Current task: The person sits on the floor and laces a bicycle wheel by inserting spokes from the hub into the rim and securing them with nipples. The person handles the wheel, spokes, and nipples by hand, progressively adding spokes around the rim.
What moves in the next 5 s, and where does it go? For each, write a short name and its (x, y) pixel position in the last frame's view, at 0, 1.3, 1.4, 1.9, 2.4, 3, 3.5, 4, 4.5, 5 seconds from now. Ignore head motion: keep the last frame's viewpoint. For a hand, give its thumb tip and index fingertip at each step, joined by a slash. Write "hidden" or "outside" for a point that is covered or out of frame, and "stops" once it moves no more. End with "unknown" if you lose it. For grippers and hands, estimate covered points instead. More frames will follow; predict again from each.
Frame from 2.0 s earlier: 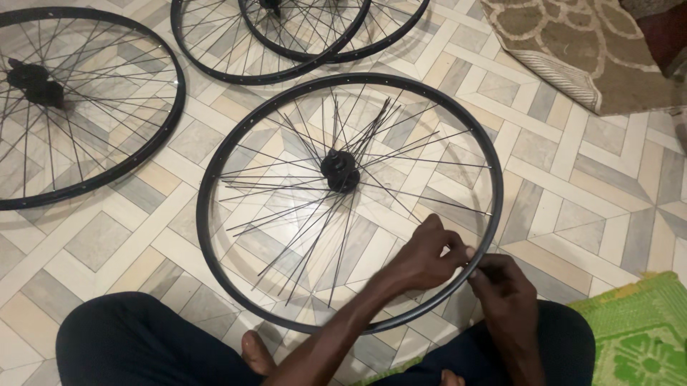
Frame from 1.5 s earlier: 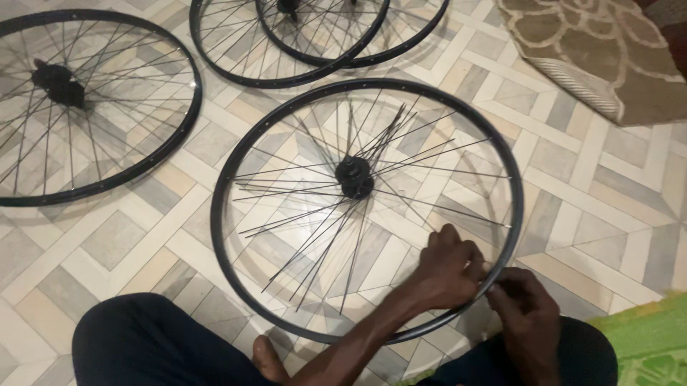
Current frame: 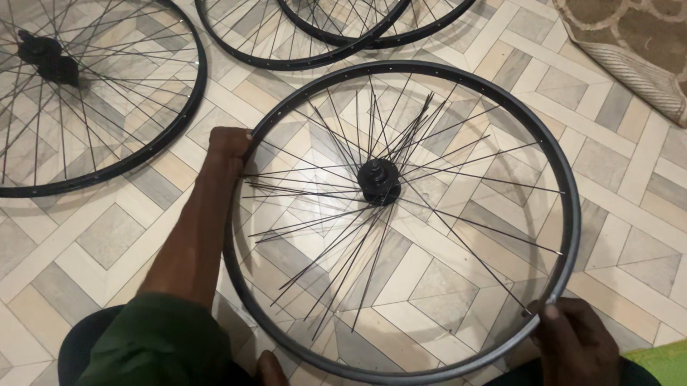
left hand: (263, 133)/(263, 138) (375, 199)/(376, 198) (434, 262)/(432, 253) (384, 238)/(354, 199) (394, 238)/(386, 222) (458, 245)/(419, 221) (446, 201)/(441, 193) (363, 185)/(361, 163) (353, 198)/(351, 180) (368, 201)/(363, 194)
right hand: (551, 310)/(545, 310) (575, 303)/(569, 287) (576, 306)/(575, 292) (542, 292)/(535, 284) (543, 285)/(536, 281) (549, 287)/(545, 284) (542, 285)/(538, 282) (542, 289)/(534, 289) (538, 291)/(532, 296) (550, 276)/(545, 276)

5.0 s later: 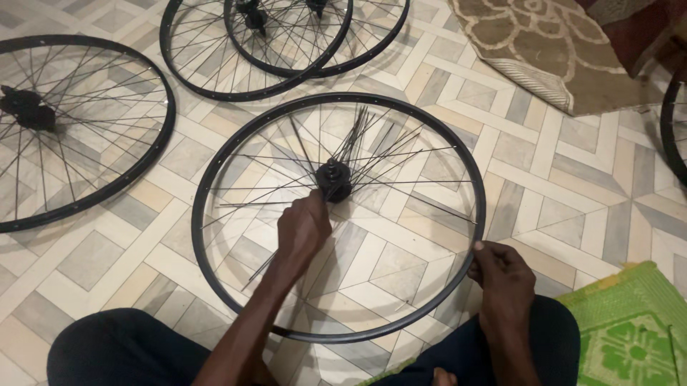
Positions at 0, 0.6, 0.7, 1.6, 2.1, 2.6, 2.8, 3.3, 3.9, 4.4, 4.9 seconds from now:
left hand: (325, 202)/(321, 198) (318, 214)/(319, 204) (328, 223)/(327, 211) (365, 209)/(356, 205) (415, 232)/(371, 225) (453, 255)/(458, 246) (451, 254)/(459, 245) (454, 252)/(462, 246) (453, 258)/(461, 251) (459, 256)/(463, 243) (463, 253)/(468, 223)
right hand: (479, 243)/(478, 245) (472, 249)/(474, 247) (473, 249)/(475, 248) (475, 248)/(476, 246) (479, 248)/(478, 245) (489, 256)/(483, 246) (492, 260)/(486, 251) (481, 286)/(483, 280) (477, 283)/(483, 275) (474, 276)/(474, 264) (471, 275)/(473, 264)

